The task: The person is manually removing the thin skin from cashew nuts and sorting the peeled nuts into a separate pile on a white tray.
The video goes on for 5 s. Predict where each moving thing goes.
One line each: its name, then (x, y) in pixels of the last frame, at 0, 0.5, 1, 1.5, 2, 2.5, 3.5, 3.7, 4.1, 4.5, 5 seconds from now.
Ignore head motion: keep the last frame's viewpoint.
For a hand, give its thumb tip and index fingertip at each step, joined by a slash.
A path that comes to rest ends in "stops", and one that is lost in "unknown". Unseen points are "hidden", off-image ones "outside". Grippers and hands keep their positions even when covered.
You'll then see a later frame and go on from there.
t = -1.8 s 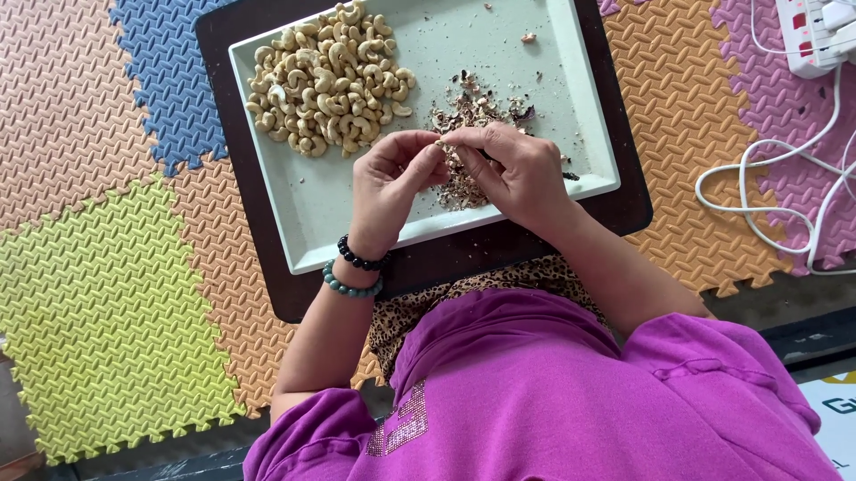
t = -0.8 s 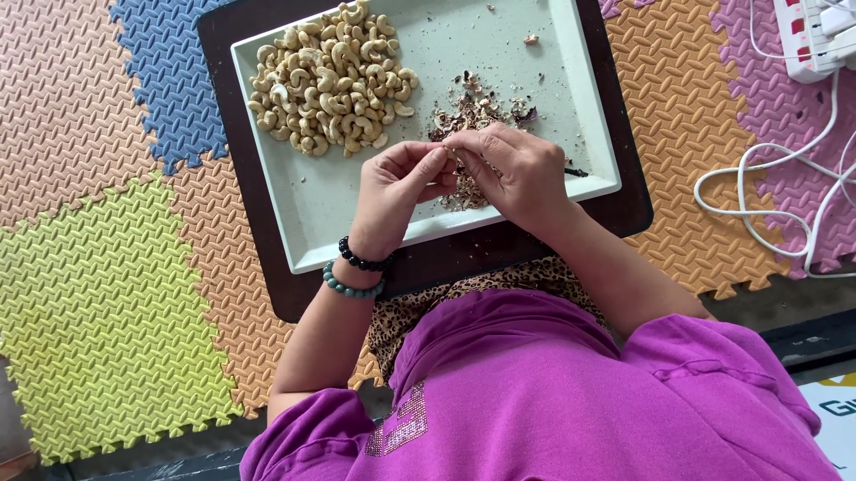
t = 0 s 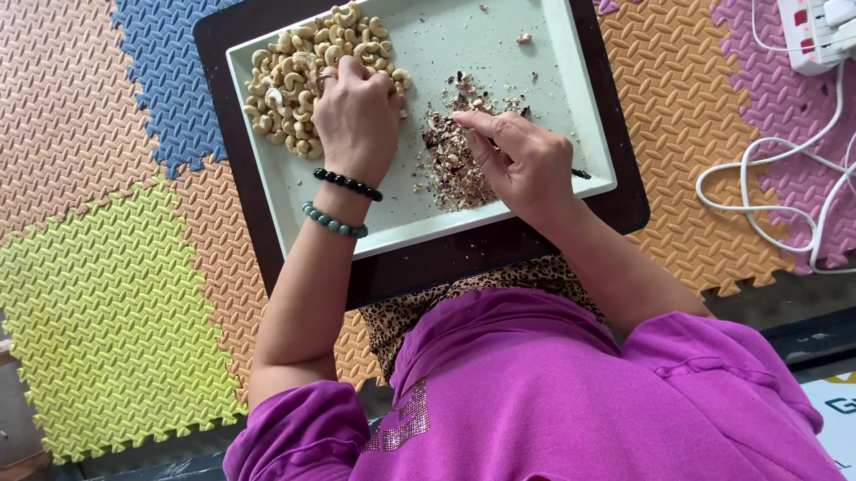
small black-handled peeling knife: (518, 147) (519, 147) (514, 148) (528, 149) (537, 153) (539, 158) (539, 146) (540, 134) (512, 147) (512, 148) (520, 144)
cashew nut: (401, 114) (418, 124) (434, 136) hidden hidden hidden hidden hidden hidden hidden hidden
cashew nut: hidden hidden hidden hidden hidden hidden hidden (429, 115) (448, 124) stops
left hand: (393, 90)/(384, 91) (395, 110)/(403, 103) (437, 146)/(438, 134) (358, 128)/(361, 117) (296, 64)/(300, 58) (444, 12)/(448, 13) (416, 99)/(417, 82) (428, 137)/(427, 101) (443, 140)/(441, 111) (446, 143)/(442, 113) (451, 144)/(447, 123)
right hand: (471, 135)/(458, 114) (474, 135)/(464, 114) (472, 135)/(459, 121) (477, 138)/(471, 118) (491, 151)/(481, 122) (483, 151)/(478, 127) (484, 134)/(481, 102) (499, 107)/(488, 75) (456, 132)/(452, 109) (453, 136)/(450, 112) (465, 136)/(455, 121)

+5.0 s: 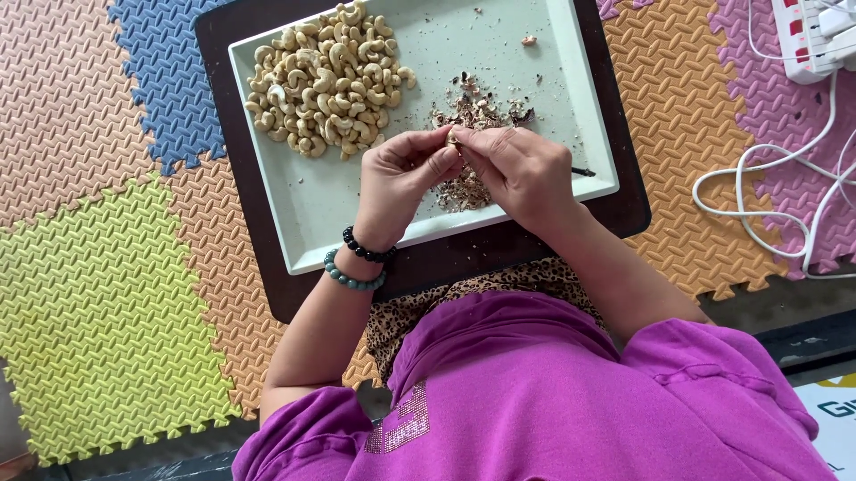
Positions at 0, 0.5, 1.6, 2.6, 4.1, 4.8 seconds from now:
left hand: (451, 153)/(447, 132) (454, 151)/(444, 125) (437, 139)/(445, 122) (439, 144)/(440, 137) (302, 77)/(304, 62) (280, 123)/(271, 113)

